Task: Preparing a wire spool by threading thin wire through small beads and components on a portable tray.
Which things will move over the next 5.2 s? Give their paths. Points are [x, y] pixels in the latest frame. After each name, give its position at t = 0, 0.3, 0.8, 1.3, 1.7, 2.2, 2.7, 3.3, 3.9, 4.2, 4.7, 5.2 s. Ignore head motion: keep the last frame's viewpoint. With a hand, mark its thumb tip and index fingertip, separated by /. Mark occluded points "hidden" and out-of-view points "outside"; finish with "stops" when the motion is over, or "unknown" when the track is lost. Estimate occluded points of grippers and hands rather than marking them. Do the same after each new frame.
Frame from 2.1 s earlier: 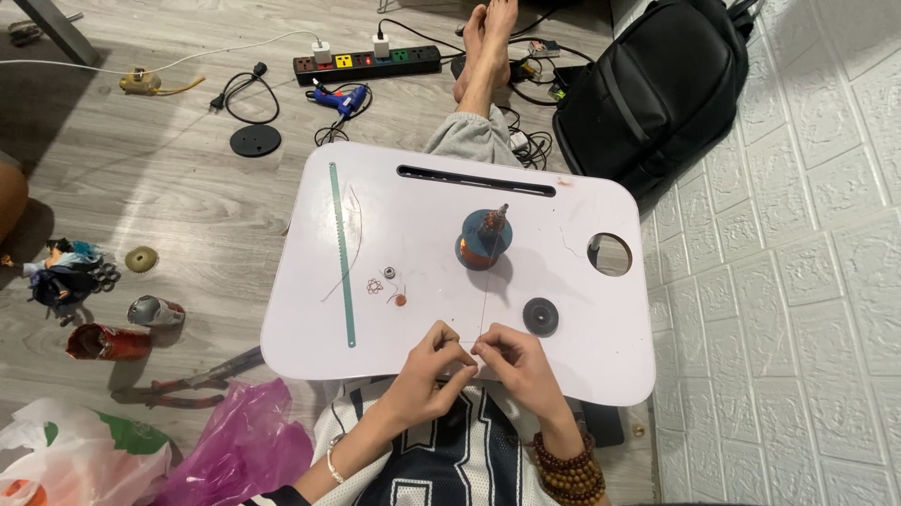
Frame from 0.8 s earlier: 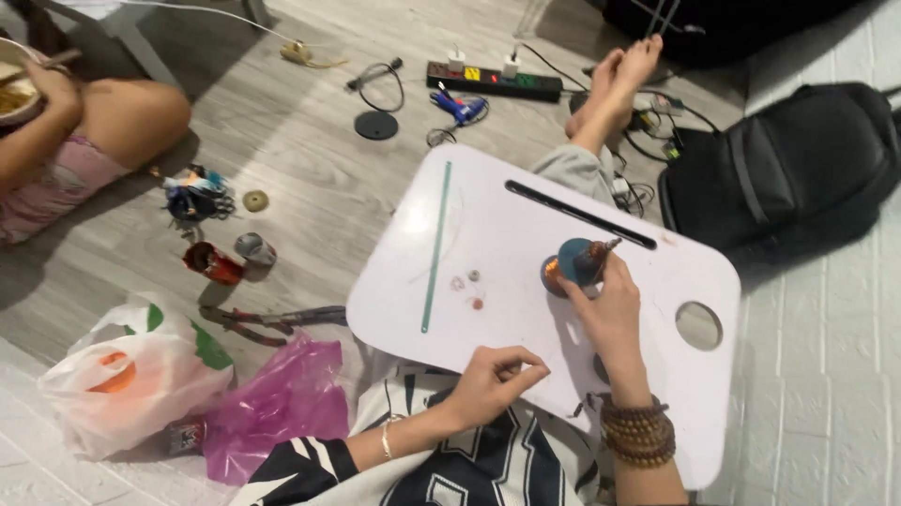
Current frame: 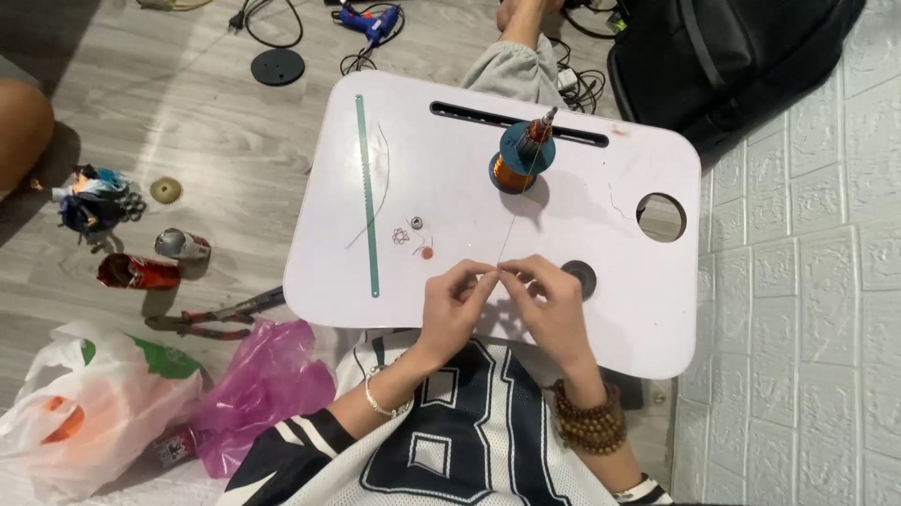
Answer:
thin copper wire strand: [505, 239] [508, 244] [518, 238] [519, 239] [519, 240] [518, 252] [513, 247] stops
left hand: [497, 274]/[501, 276] [497, 276]/[501, 278] [501, 293]/[512, 300] [507, 299]/[514, 301] [497, 299]/[513, 299] [501, 303]/[509, 305] [482, 275]/[494, 262] [503, 291]/[506, 286] [494, 296]/[489, 284] [504, 300]/[489, 291] [491, 287]/[498, 298] [497, 305]/[505, 307]
right hand: [498, 272]/[497, 267] [505, 280]/[502, 277] [507, 284]/[499, 278] [508, 275]/[505, 277] [511, 266]/[507, 274] [527, 242]/[516, 248] [513, 296]/[511, 305] [502, 294]/[495, 287] [493, 282]/[493, 277] [500, 284]/[500, 283] [509, 288]/[510, 288] [517, 287]/[510, 287]

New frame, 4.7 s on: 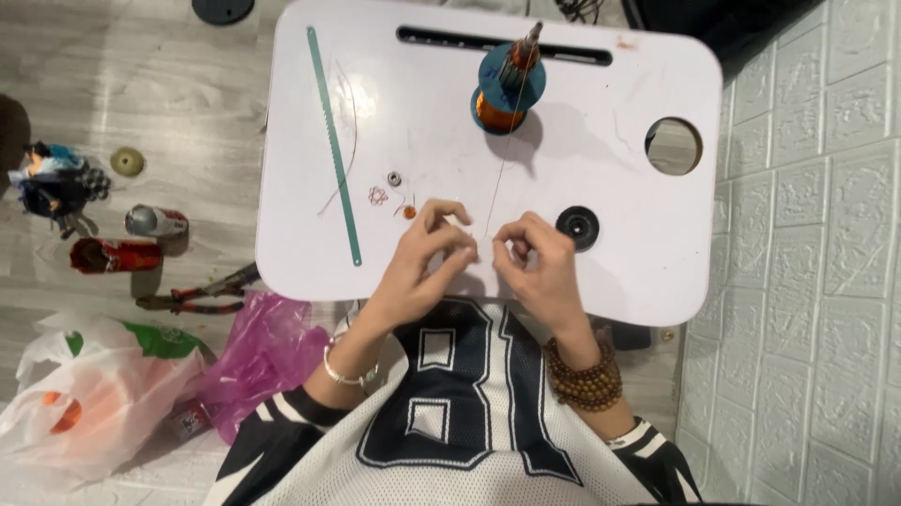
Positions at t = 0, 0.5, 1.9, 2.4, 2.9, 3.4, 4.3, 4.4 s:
left hand: [470, 247]/[480, 258] [481, 265]/[490, 266] [483, 255]/[475, 261] [480, 256]/[495, 268] [497, 277]/[495, 279] [467, 242]/[482, 208] [489, 272]/[476, 268] [485, 268]/[476, 266]
right hand: [494, 244]/[495, 244] [501, 243]/[494, 244] [479, 248]/[473, 255] [497, 241]/[485, 242] [501, 243]/[490, 253] [496, 246]/[492, 255] [486, 253]/[480, 253] [489, 255]/[480, 257]

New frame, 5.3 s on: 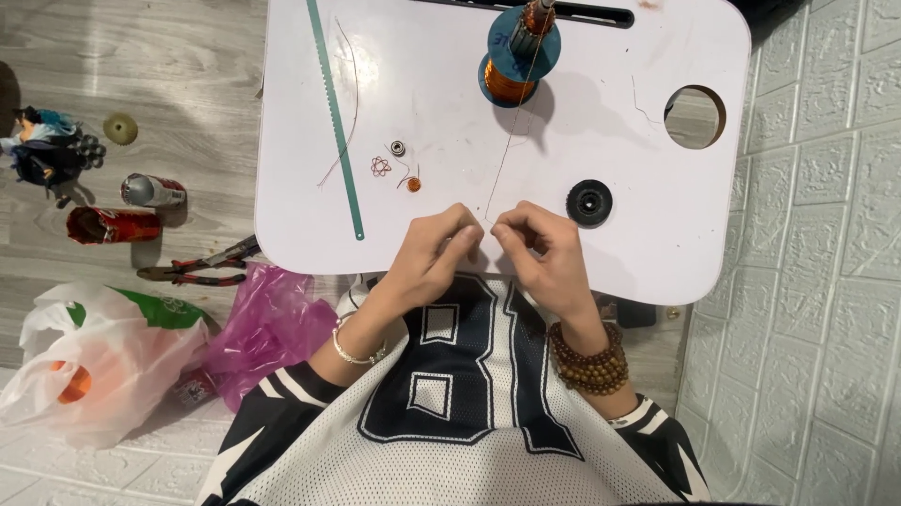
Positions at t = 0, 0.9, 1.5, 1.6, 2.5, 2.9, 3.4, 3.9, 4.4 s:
left hand: [474, 228]/[478, 249] [494, 263]/[482, 269] [476, 234]/[483, 258] [480, 241]/[480, 271] [470, 220]/[483, 222] [483, 246]/[489, 272] [495, 258]/[488, 261] [477, 238]/[488, 255] [495, 254]/[494, 263]

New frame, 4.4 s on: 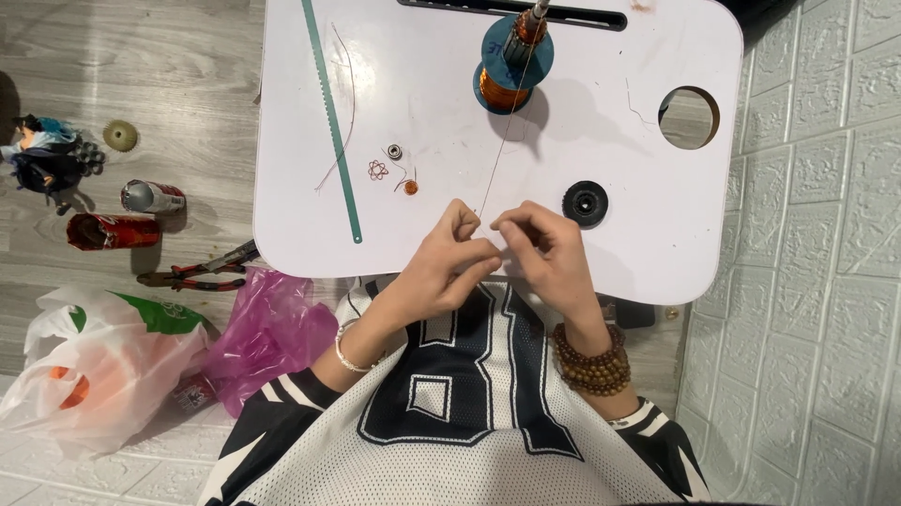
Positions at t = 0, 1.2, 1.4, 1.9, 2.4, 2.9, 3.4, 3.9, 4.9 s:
left hand: [495, 260]/[495, 269] [481, 248]/[486, 259] [483, 245]/[487, 256] [482, 243]/[476, 246] [471, 236]/[481, 250] [478, 253]/[488, 267] [468, 239]/[480, 237] [471, 245]/[486, 244] [494, 254]/[485, 256]
right hand: [502, 224]/[490, 230] [481, 232]/[480, 244] [492, 227]/[491, 237] [493, 225]/[485, 229] [499, 236]/[490, 243] [498, 239]/[483, 244] [500, 237]/[487, 247] [512, 240]/[502, 248] [490, 230]/[483, 240]

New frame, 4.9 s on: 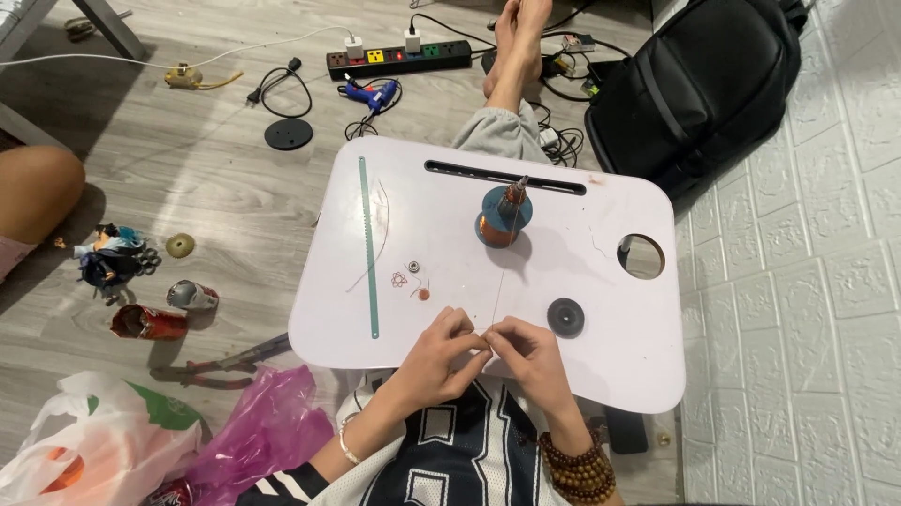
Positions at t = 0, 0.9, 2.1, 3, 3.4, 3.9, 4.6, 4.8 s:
thin copper wire strand: [497, 299] [487, 297] [491, 306] [491, 296] [489, 311] [498, 320] stops
left hand: [489, 353]/[482, 356] [483, 356]/[493, 366] [482, 344]/[487, 343] [478, 356]/[478, 362] [479, 367]/[480, 375] [488, 381]/[486, 383] [487, 374]/[489, 381] [487, 373]/[489, 379]
right hand: [486, 334]/[480, 342] [485, 337]/[476, 345] [477, 359]/[477, 367] [488, 321]/[481, 323] [502, 248]/[496, 251] [519, 229]/[516, 239] [515, 262]/[517, 269] [514, 254]/[510, 258]

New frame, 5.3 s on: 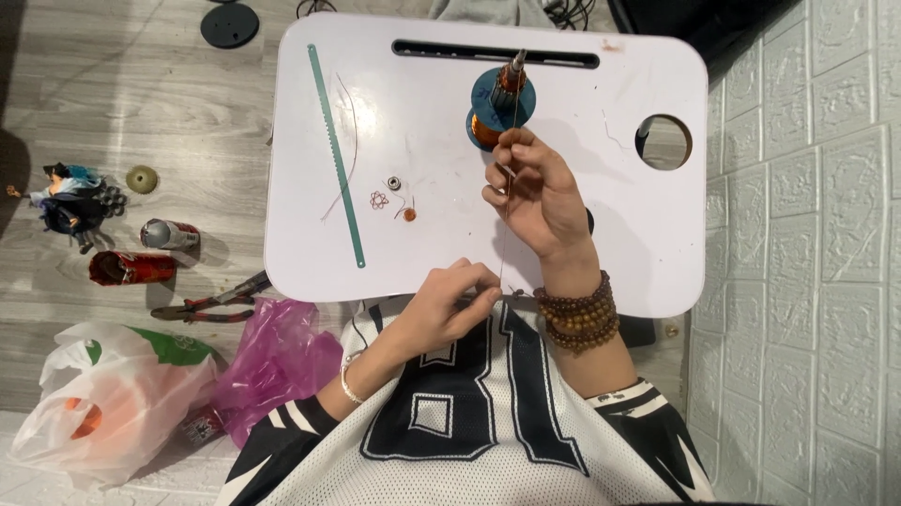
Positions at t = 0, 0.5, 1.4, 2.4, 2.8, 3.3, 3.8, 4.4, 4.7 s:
thin copper wire strand: [504, 236] [504, 233] [504, 237] [514, 219] [509, 238] [509, 233] stops
left hand: [497, 293]/[499, 298] [498, 291]/[502, 297] [498, 289]/[502, 295] [494, 284]/[496, 284] [495, 292]/[499, 288] [494, 294]/[498, 290] [487, 274]/[493, 269] [490, 277]/[499, 273] [495, 283]/[503, 275]
right hand: [518, 146]/[506, 135] [518, 144]/[508, 132] [519, 135]/[509, 129] [505, 261]/[496, 260] [503, 288]/[498, 290] [498, 285]/[497, 286] [499, 282]/[499, 283] [505, 289]/[505, 289] [505, 291]/[500, 289]

